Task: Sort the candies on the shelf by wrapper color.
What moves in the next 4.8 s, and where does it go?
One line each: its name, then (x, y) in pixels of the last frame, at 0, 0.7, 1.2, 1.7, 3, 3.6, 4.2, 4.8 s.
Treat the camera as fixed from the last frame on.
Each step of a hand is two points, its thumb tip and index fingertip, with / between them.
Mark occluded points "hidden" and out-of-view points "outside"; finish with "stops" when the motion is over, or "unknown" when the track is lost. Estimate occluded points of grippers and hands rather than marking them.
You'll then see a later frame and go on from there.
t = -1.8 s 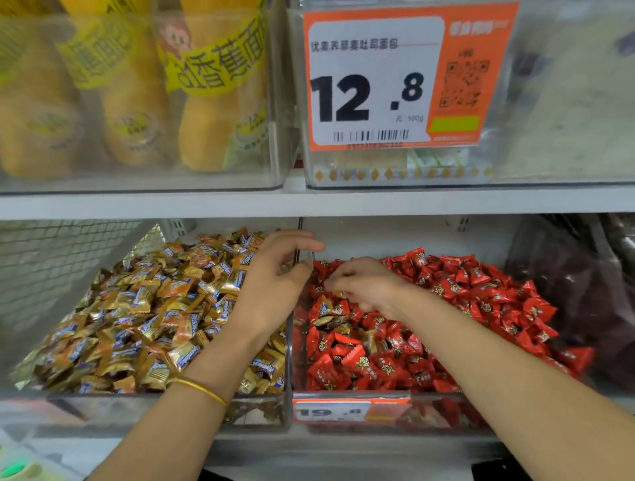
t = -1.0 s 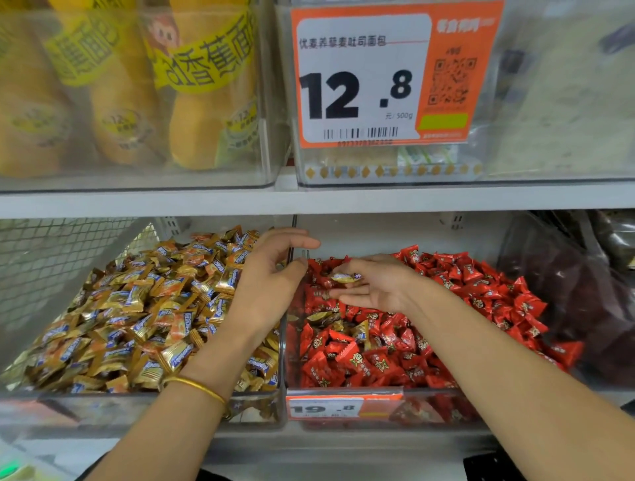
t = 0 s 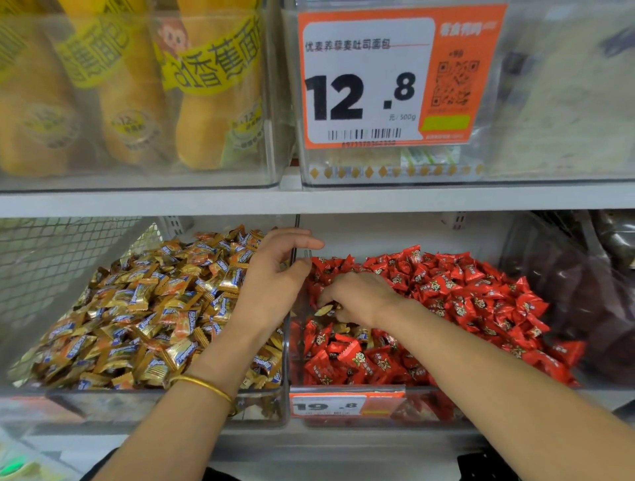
bunch of gold-wrapped candies: hidden (360, 276) hidden hidden (436, 280) (444, 272) (448, 271) (268, 256)
bunch of gold-wrapped candies: (352, 332) (352, 332) (352, 332) hidden (363, 324) (363, 324) (361, 290) (196, 239)
left hand: (306, 262)/(326, 245) (307, 258)/(328, 243) (307, 259)/(328, 244) (307, 260)/(327, 243) (369, 338)/(366, 305) (363, 330)/(359, 306) (373, 278)/(371, 278) (211, 234)/(210, 219)
right hand: (332, 309)/(312, 296) (340, 261)/(340, 267) (319, 311)/(316, 295) (349, 321)/(318, 309) (405, 260)/(397, 267) (416, 253)/(417, 262) (421, 251)/(423, 260) (231, 226)/(236, 234)

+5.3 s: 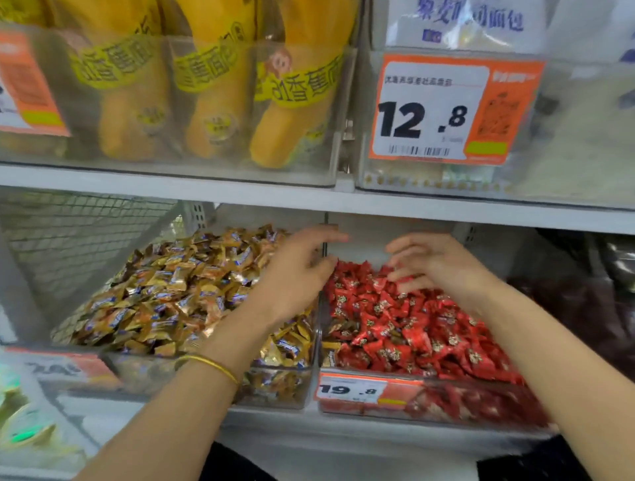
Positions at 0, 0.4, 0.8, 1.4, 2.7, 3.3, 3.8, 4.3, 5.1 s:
bunch of gold-wrapped candies: hidden hidden hidden hidden hidden (463, 279) (467, 284) (445, 289) (462, 289)
gold-wrapped candy: hidden hidden hidden hidden hidden hidden (403, 306) (433, 276) hidden
left hand: (329, 254)/(351, 233) (366, 252)/(384, 239) (371, 261)/(391, 253) (388, 280)/(404, 277) (350, 306)/(356, 287) (401, 316)/(393, 309) (400, 324)/(393, 317) (439, 295)/(429, 266) (402, 345)/(402, 325)
right hand: (397, 261)/(382, 255) (381, 319)/(375, 303) (386, 308)/(369, 295) (421, 293)/(400, 284) (365, 319)/(366, 296) (444, 265)/(441, 264) (442, 262)/(456, 274) (432, 251)/(418, 269) (443, 269)/(443, 268)

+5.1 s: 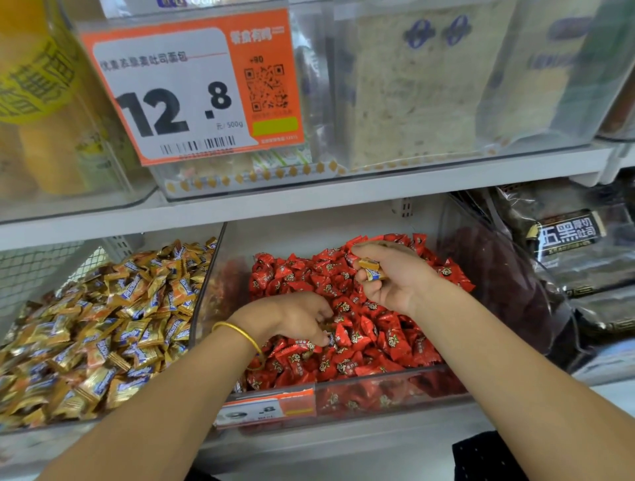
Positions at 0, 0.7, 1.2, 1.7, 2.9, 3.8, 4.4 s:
bunch of gold-wrapped candies: (370, 270) (358, 284) (353, 275) (363, 270) (347, 289) (293, 294) (156, 271)
gold-wrapped candy: (328, 333) (319, 273) (346, 260) hidden hidden hidden hidden
left hand: (327, 340)/(332, 316) (323, 285)/(319, 272) (343, 271)/(347, 256) (334, 316)/(336, 302) (272, 317)/(276, 313) (269, 277)/(275, 253) (75, 298)/(78, 275)
right hand: (348, 253)/(350, 252) (335, 267)/(331, 263) (328, 232)/(316, 251) (339, 247)/(347, 254) (327, 272)/(331, 271) (266, 266)/(265, 267) (127, 232)/(143, 231)

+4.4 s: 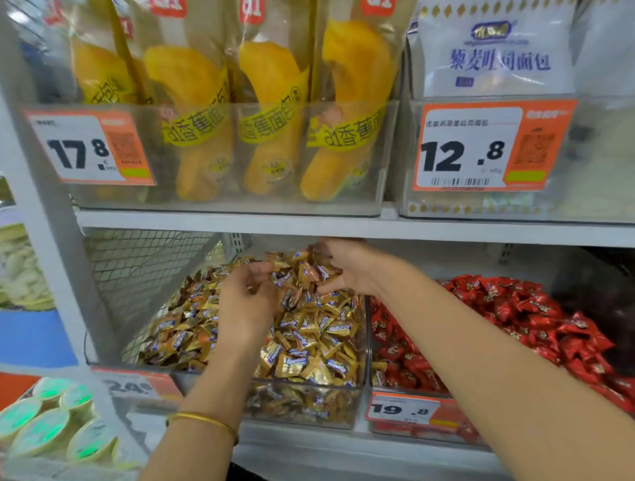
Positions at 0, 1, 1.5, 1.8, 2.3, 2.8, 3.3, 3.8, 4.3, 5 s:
bunch of gold-wrapped candies: hidden hidden hidden hidden (402, 349) (398, 345) (418, 324) (433, 345) (421, 310) (428, 341)
left hand: (265, 279)/(273, 261) (388, 269)/(405, 255) (395, 280)/(408, 267) (395, 282)/(410, 268) stops
right hand: (312, 234)/(309, 235) (399, 323)/(387, 324) (432, 293)/(423, 269) (422, 350)/(415, 338) (431, 318)/(418, 317) (394, 349)/(391, 326) (404, 316)/(401, 308) (431, 373)/(409, 357) (423, 317)/(418, 321) (416, 355)/(413, 342)

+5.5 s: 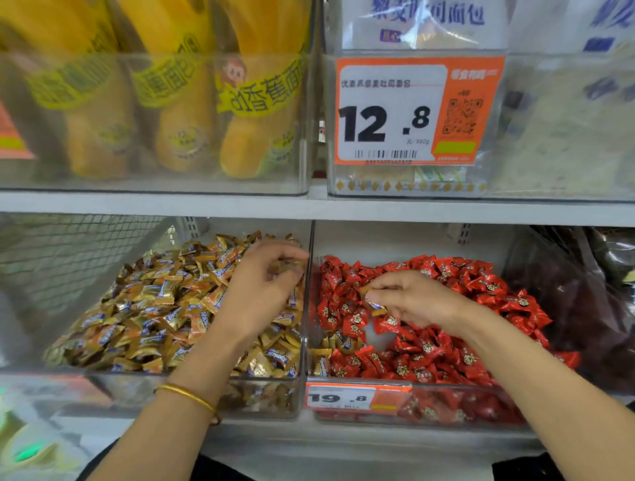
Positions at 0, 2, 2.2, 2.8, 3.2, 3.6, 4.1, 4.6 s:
bunch of gold-wrapped candies: (373, 300) (382, 302) (395, 288) (434, 299) (407, 304) (290, 260) hidden hidden
gold-wrapped candy: hidden (338, 341) (343, 343) (353, 329) (385, 277) hidden hidden hidden
left hand: (299, 265)/(314, 256) (334, 341)/(344, 333) (330, 345)/(350, 336) (356, 327)/(358, 320) (392, 276)/(390, 270) (259, 234)/(258, 228) (348, 279)/(367, 264) (343, 276)/(362, 269)
right hand: (363, 293)/(359, 296) (377, 309)/(390, 306) (387, 293)/(387, 287) (422, 266)/(425, 286) (398, 275)/(386, 287) (278, 250)/(274, 239) (373, 333)/(348, 321) (344, 333)/(335, 312)

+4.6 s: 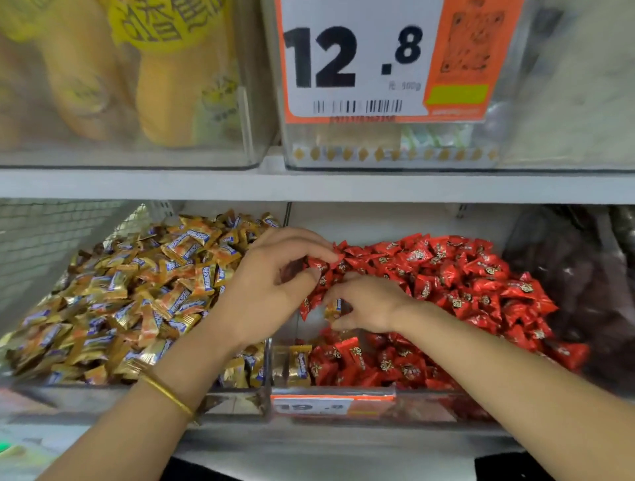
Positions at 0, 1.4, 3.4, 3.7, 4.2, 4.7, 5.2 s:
bunch of gold-wrapped candies: (335, 308) (371, 282) (433, 306) (449, 305) (439, 298) (427, 291) (420, 292)
gold-wrapped candy: (300, 364) (300, 364) hidden (344, 333) (358, 340) (338, 307) (310, 259)
left hand: (320, 267)/(342, 258) (320, 268)/(341, 261) (339, 351)/(360, 331) (349, 324)/(361, 305) (359, 359)/(354, 330) (324, 305)/(336, 305) (321, 242)/(328, 242)
right hand: (328, 323)/(319, 300) (360, 280)/(352, 272) (417, 284)/(411, 286) (431, 280)/(417, 280) (400, 273)/(413, 281) (402, 280)/(395, 268) (387, 263)/(377, 271)

